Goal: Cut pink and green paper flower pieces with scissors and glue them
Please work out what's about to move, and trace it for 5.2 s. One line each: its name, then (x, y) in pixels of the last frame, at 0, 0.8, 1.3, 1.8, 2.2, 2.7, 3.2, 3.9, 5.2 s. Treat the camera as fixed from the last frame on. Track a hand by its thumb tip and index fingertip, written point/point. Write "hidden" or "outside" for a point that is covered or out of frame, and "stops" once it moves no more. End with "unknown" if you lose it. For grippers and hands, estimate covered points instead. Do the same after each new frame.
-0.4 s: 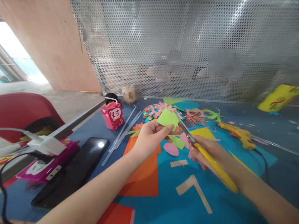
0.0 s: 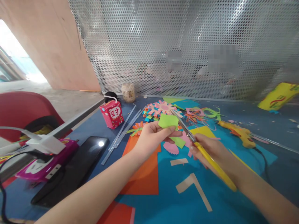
green paper piece trimmed to a circle: (168, 121) (167, 116) (169, 114) (169, 115) (169, 114) (171, 116) (172, 117) (169, 114) (169, 120)
left hand: (180, 127)/(178, 129) (174, 122)/(166, 130) (175, 120)/(167, 126) (176, 121)/(167, 127) (172, 119)/(166, 123) (171, 123)/(168, 126) (172, 123)/(168, 127) (165, 117)/(163, 122) (164, 119)/(163, 123)

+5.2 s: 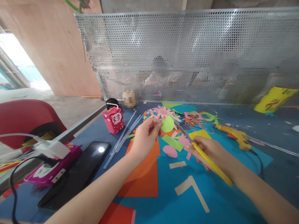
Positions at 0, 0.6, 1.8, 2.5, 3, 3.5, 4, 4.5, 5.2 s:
yellow-handled scissors: (197, 147) (198, 148) (195, 150) (195, 142) (203, 140) (199, 138) (194, 144) (198, 145) (198, 152)
green paper piece trimmed to a circle: (167, 124) (166, 124) (160, 126) (177, 141) (177, 138) (171, 150) (171, 151) (173, 136) (169, 124)
left hand: (162, 124)/(162, 127) (160, 122)/(160, 123) (157, 118)/(154, 118) (176, 144)/(179, 132) (175, 139)/(172, 133) (168, 150)/(169, 147) (167, 151)/(169, 148) (170, 134)/(167, 137) (175, 129)/(166, 130)
right hand: (183, 147)/(192, 152) (184, 147)/(194, 153) (183, 149)/(191, 155) (179, 149)/(186, 143) (182, 139)/(191, 139) (181, 140)/(194, 137) (180, 147)/(188, 142) (183, 145)/(189, 141) (183, 149)/(187, 148)

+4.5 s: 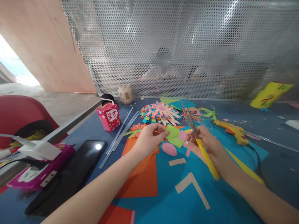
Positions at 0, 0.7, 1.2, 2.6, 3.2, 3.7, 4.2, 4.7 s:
yellow-handled scissors: (199, 142) (198, 148) (199, 148) (199, 149) (198, 147) (196, 146) stops
green paper piece trimmed to a circle: (172, 133) (169, 121) (170, 123) (168, 118) (166, 117) (166, 118) (163, 117) (165, 119)
left hand: (169, 131)/(166, 134) (175, 126)/(165, 127) (177, 128)/(167, 129) (169, 121)/(160, 124) (164, 118)/(158, 122) (165, 119)/(159, 122) (158, 116)/(156, 117) (160, 119)/(159, 119)
right hand: (182, 142)/(189, 137) (183, 145)/(186, 144) (184, 146)/(187, 145) (182, 145)/(190, 146) (180, 144)/(193, 149) stops

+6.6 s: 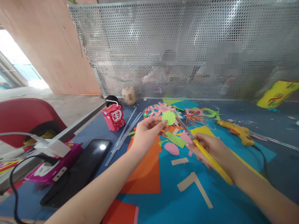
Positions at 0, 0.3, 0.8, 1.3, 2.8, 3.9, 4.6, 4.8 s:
yellow-handled scissors: (199, 146) (198, 145) (198, 145) (198, 145) (194, 140) (188, 132) (201, 132) (200, 132)
green paper piece trimmed to a circle: (169, 118) (166, 116) (169, 118) (169, 119) hidden hidden (188, 130) (186, 137)
left hand: (170, 121)/(165, 122) (164, 117)/(161, 116) (167, 119)/(164, 119) (165, 118)/(164, 117) (161, 146)/(164, 137) (200, 106)/(198, 102) (186, 104)/(187, 110) (195, 130)/(186, 134)
right hand: (183, 145)/(193, 147) (182, 145)/(192, 148) (182, 145)/(192, 148) (182, 143)/(191, 147) (185, 145)/(190, 139) (191, 138)/(193, 130) (191, 132)/(198, 129) (187, 135)/(194, 131)

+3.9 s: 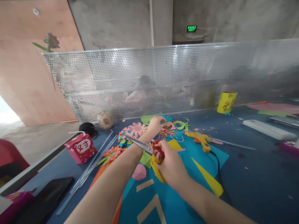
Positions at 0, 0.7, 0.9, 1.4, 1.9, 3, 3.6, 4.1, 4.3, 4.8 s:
yellow-handled scissors: (150, 153) (160, 152) (158, 152) (156, 166) (156, 176) (155, 176) (156, 175) (153, 175) stops
green paper piece trimmed to a circle: hidden (149, 151) (146, 160) (125, 151) (124, 154) (119, 156) (119, 153) (119, 150) (122, 153) (118, 149)
left hand: (167, 123)/(167, 120) (151, 125)/(155, 130) (150, 152)/(148, 156) (125, 153)/(124, 153) (126, 155)/(123, 162) (123, 158)/(123, 164) (122, 154)/(119, 163) (120, 152)/(118, 162) (123, 154)/(121, 164) (118, 148)/(118, 156)
right hand: (154, 159)/(154, 151) (151, 153)/(157, 149) (145, 158)/(155, 152) (144, 172)/(150, 167) (142, 174)/(148, 175) (141, 176)/(149, 177) (142, 178)/(150, 176) (137, 180)/(149, 177) (137, 179)/(147, 175) (135, 177)/(149, 177)

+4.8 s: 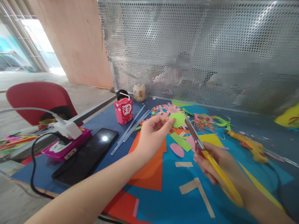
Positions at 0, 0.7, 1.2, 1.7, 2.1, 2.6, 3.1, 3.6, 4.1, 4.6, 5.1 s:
green paper piece trimmed to a circle: (178, 119) (179, 123) (178, 121) (179, 122) (183, 127) (181, 125) (181, 125) (180, 124) (177, 121) (179, 123) (174, 120)
left hand: (178, 118)/(174, 126) (179, 122)/(175, 129) (176, 120)/(174, 126) (179, 122)/(174, 126) (185, 129)/(179, 132) (185, 126)/(177, 132) (185, 126)/(178, 133) (185, 125)/(175, 131) (177, 120)/(173, 126) (178, 123)/(175, 128) (172, 117)/(170, 121)

